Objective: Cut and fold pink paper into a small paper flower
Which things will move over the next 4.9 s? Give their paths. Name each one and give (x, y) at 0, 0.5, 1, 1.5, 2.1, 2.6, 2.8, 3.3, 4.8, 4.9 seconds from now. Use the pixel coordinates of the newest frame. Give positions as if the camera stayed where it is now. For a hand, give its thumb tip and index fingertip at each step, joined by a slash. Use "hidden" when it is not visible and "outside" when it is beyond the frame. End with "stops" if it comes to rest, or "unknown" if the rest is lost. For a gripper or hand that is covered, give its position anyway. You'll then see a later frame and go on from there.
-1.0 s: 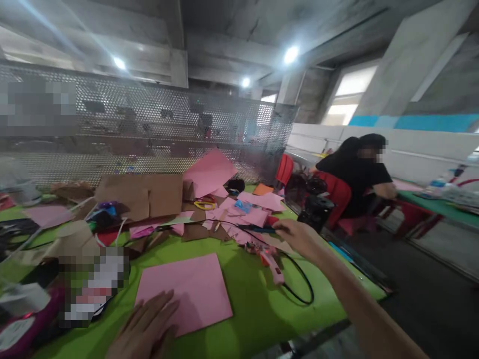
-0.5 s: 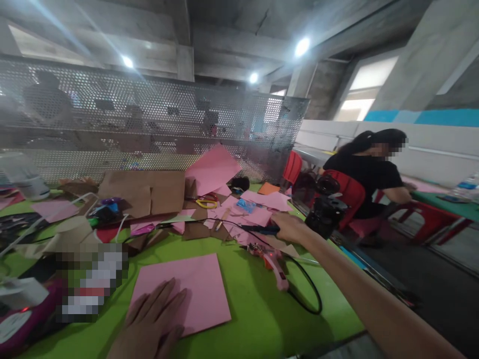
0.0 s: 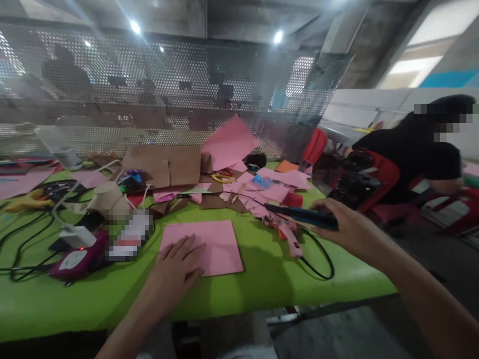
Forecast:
blue utility knife: (308, 216) (288, 289) (283, 297) (281, 297) (276, 298) (264, 300) (268, 293) (266, 294) (236, 294) (233, 294)
left hand: (199, 267)/(206, 246) (224, 259)/(226, 236) (224, 262)/(227, 238) (224, 264)/(227, 239) (223, 264)/(227, 239) (224, 263)/(227, 239) (227, 257)/(228, 234) (217, 258)/(223, 238) (203, 256)/(208, 235) (203, 256)/(208, 235)
right hand: (312, 224)/(309, 211) (292, 288)/(282, 274) (289, 301)/(281, 285) (287, 316)/(275, 284) (282, 313)/(270, 285) (269, 317)/(258, 288) (272, 308)/(262, 281) (271, 309)/(261, 283) (243, 309)/(235, 281) (243, 309)/(235, 281)

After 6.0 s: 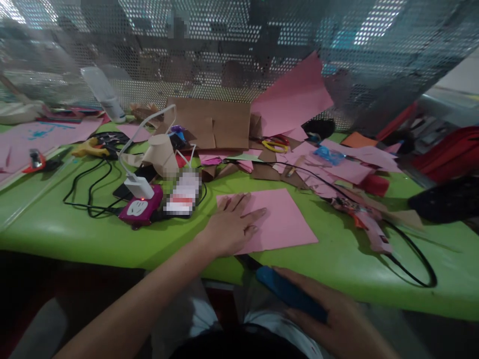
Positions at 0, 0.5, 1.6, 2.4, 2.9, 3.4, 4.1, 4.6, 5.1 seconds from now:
blue utility knife: (283, 287) (275, 287) (352, 168) stops
pink paper sheet: (263, 220) (264, 222) (262, 229) (279, 241) (266, 220) (287, 240) (275, 243) (265, 236) (267, 229)
pink paper rectangle: hidden hidden hidden (263, 236) (253, 164) (262, 146) stops
left hand: (257, 227)/(267, 210) (258, 227)/(266, 210) (258, 224)/(260, 202) (252, 204)/(250, 208) (237, 154)/(233, 148) (255, 148)/(249, 130) (256, 287)/(273, 245) (256, 281)/(272, 257) (251, 241)/(250, 248)
right hand: (288, 305)/(276, 270) (280, 305)/(266, 269) (358, 179)/(353, 163) (300, 192)/(287, 183) (299, 207)/(293, 201) (321, 235)/(309, 207) (333, 245)/(317, 238) (324, 253)/(316, 253) (310, 235)/(306, 237)

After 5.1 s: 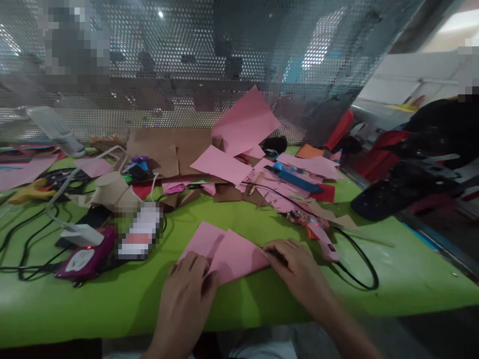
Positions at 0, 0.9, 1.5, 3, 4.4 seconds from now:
left hand: (209, 271)/(209, 278) (208, 271)/(207, 278) (206, 280)/(238, 262) (216, 279)/(235, 262) (219, 300)/(238, 269)
right hand: (266, 252)/(263, 254) (263, 248)/(263, 252) (265, 246)/(264, 251) (291, 246)/(284, 246) (272, 287)/(256, 262)

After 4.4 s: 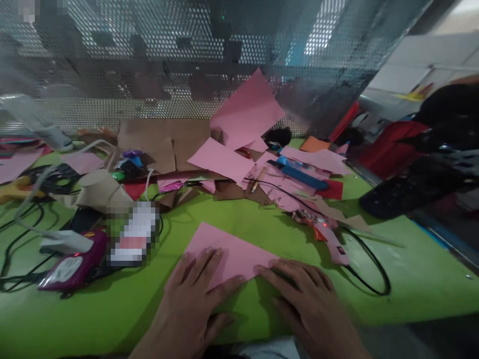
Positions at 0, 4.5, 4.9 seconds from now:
pink paper sheet: (227, 256) (234, 249) (233, 257)
pink paper rectangle: (220, 161) (240, 170) (231, 168)
right hand: (277, 293)/(261, 267) (238, 150)/(238, 146) (236, 206)/(227, 200)

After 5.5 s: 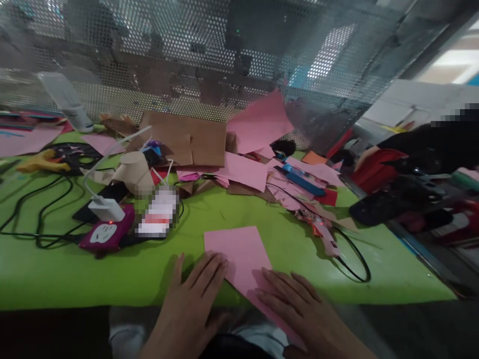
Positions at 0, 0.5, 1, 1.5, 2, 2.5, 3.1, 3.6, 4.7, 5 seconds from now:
pink paper sheet: (243, 261) (246, 280) (242, 264) (268, 253) (256, 197) (251, 202) (258, 213) (246, 216) (258, 258) (267, 268)
left hand: (217, 304)/(229, 265) (208, 297)/(221, 268) (200, 277)/(212, 268) (213, 241)/(217, 250) (231, 187)/(230, 196) (227, 195)/(226, 202) (220, 196)/(224, 195) (222, 195)/(223, 182) (247, 287)/(247, 248) (236, 280)/(249, 256)
right hand: (289, 337)/(259, 294) (274, 302)/(255, 277) (276, 282)/(261, 271) (295, 257)/(279, 241) (288, 179)/(277, 172) (262, 192)/(260, 188) (266, 194)/(266, 194) (268, 202)/(255, 200) (273, 259)/(275, 254) (293, 245)/(278, 217)

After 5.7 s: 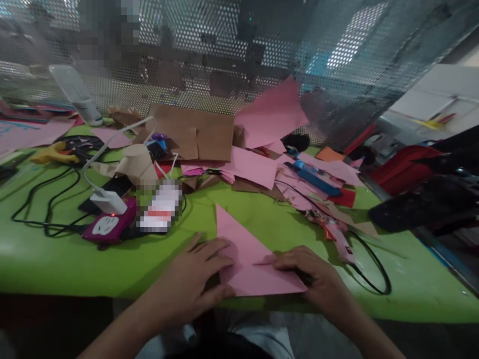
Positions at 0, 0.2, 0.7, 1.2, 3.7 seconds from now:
pink paper sheet: (249, 263) (243, 251) (244, 244) (244, 242) (245, 250)
left hand: (235, 292)/(239, 265) (234, 315)/(236, 262) (219, 251)/(222, 237) (253, 305)/(256, 256) (224, 258)/(244, 237)
right hand: (282, 275)/(274, 269) (285, 268)/(275, 264) (275, 248)/(275, 227) (275, 245)/(276, 223) (320, 177)/(320, 174)

